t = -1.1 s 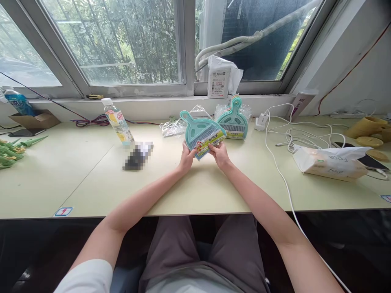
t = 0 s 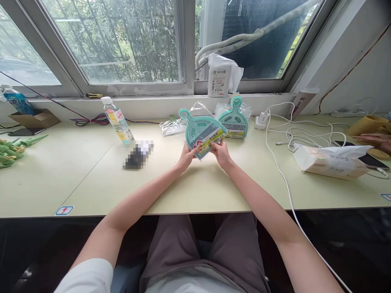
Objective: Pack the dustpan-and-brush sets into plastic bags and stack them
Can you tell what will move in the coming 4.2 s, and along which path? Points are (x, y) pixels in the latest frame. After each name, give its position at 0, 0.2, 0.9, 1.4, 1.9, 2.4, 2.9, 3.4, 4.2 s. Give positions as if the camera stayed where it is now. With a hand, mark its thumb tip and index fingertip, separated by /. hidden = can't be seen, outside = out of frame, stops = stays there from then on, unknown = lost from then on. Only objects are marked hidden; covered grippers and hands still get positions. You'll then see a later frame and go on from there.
teal dustpan-and-brush set in clear bag: (203, 134) (205, 135) (207, 136) (204, 135) (205, 133) (198, 137) (181, 155) (198, 135) (200, 135)
left hand: (201, 147)/(195, 140) (203, 147)/(197, 140) (203, 150)/(198, 140) (199, 147)/(195, 137) (198, 143)/(202, 140) (163, 128)/(187, 129) (177, 128)/(197, 126) (179, 130)/(192, 131) (195, 148)/(192, 136)
right hand: (210, 141)/(214, 136) (217, 137)/(218, 138) (221, 134)/(221, 136) (213, 142)/(215, 135) (213, 140)/(217, 132) (207, 144)/(210, 138) (196, 158)/(193, 152) (206, 144)/(208, 140) (208, 143)/(212, 139)

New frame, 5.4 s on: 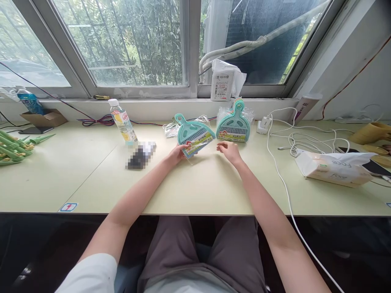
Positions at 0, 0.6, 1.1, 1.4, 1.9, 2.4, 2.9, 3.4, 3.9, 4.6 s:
teal dustpan-and-brush set in clear bag: (195, 137) (196, 139) (201, 141) (202, 140) (201, 143) (202, 144) (206, 143) (203, 143) (202, 147) (195, 142)
left hand: (189, 147)/(192, 143) (188, 147)/(192, 143) (193, 153)/(199, 148) (195, 151)/(199, 147) (189, 141)/(193, 139) (196, 156)/(198, 144) (199, 154)/(201, 147) (196, 145)/(198, 145) (199, 147)/(197, 149) (187, 144)/(182, 137)
right hand: (218, 148)/(215, 146) (216, 144)/(210, 143) (218, 142)/(217, 143) (223, 140)/(220, 141) (222, 140)/(220, 145) (222, 140)/(218, 144) (227, 137)/(224, 141) (213, 149)/(211, 146) (211, 149)/(208, 147) (209, 147)/(207, 149)

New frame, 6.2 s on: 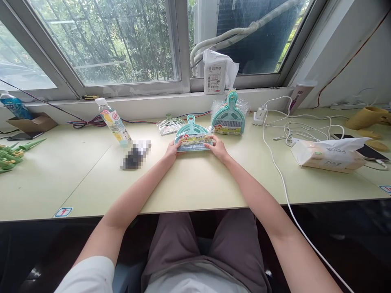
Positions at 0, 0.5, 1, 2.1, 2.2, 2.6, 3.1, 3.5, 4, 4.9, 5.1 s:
left hand: (183, 140)/(183, 140) (177, 140)/(179, 136) (176, 136)/(177, 133) (170, 132)/(176, 133) (170, 131)/(176, 133) (175, 130)/(177, 132) (176, 135)/(177, 132) (187, 144)/(186, 134) (184, 139)/(184, 136) (184, 148)/(180, 132) (185, 150)/(182, 134)
right hand: (202, 144)/(205, 139) (204, 142)/(205, 142) (205, 141)/(206, 140) (208, 136)/(204, 136) (211, 134)/(204, 135) (211, 132)/(204, 129) (204, 136)/(200, 134) (206, 133)/(206, 132) (204, 145)/(206, 134) (205, 145)/(206, 138) (205, 145)/(206, 138)

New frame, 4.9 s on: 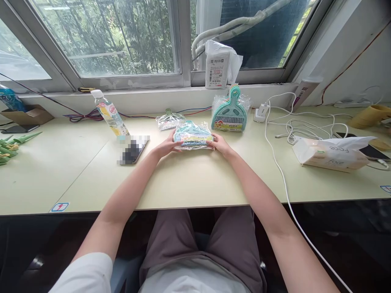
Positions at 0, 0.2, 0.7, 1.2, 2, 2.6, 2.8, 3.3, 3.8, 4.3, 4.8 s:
left hand: (184, 144)/(179, 128) (184, 146)/(181, 130) (181, 148)/(184, 137) (178, 140)/(181, 132) (184, 139)/(186, 137) (183, 137)/(182, 136) (182, 137)/(175, 132) (185, 142)/(179, 131) (185, 144)/(185, 137) (185, 136)/(183, 132) (186, 137)/(185, 131)
right hand: (205, 141)/(206, 134) (204, 141)/(206, 134) (211, 142)/(208, 130) (205, 141)/(200, 140) (208, 137)/(205, 137) (207, 139)/(206, 139) (207, 139)/(207, 140) (207, 140)/(207, 139) (209, 138)/(214, 126) (209, 137)/(209, 130) (204, 141)/(208, 135)

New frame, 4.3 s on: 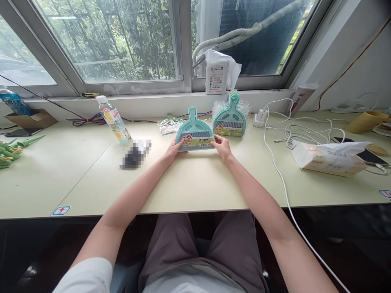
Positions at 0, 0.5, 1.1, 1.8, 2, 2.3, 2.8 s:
left hand: (186, 140)/(185, 136) (187, 141)/(186, 135) (186, 144)/(186, 145) (188, 150)/(189, 143) (188, 148)/(187, 143) (187, 145)/(187, 143) (183, 143)/(180, 136)
right hand: (210, 141)/(210, 134) (205, 145)/(209, 139) (206, 143)/(209, 139) (207, 142)/(209, 141) (206, 143)/(209, 141) (203, 148)/(209, 137) (203, 144)/(206, 137)

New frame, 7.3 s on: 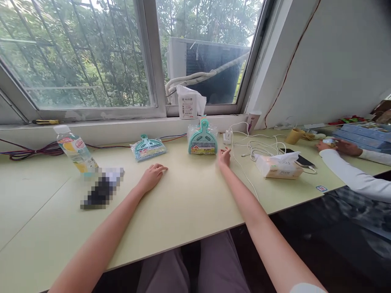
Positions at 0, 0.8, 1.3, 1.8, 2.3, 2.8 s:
teal dustpan-and-brush set: (203, 142) (192, 153) (171, 166) (169, 161) (179, 161) (194, 151)
clear plastic bag: (203, 138) (192, 150) (170, 163) (167, 160) (174, 162) (137, 151)
left hand: (163, 173)/(169, 170) (164, 169)/(165, 165) (164, 166)/(163, 166) (160, 163)/(160, 161) (164, 164)/(169, 166) (125, 162)/(130, 159)

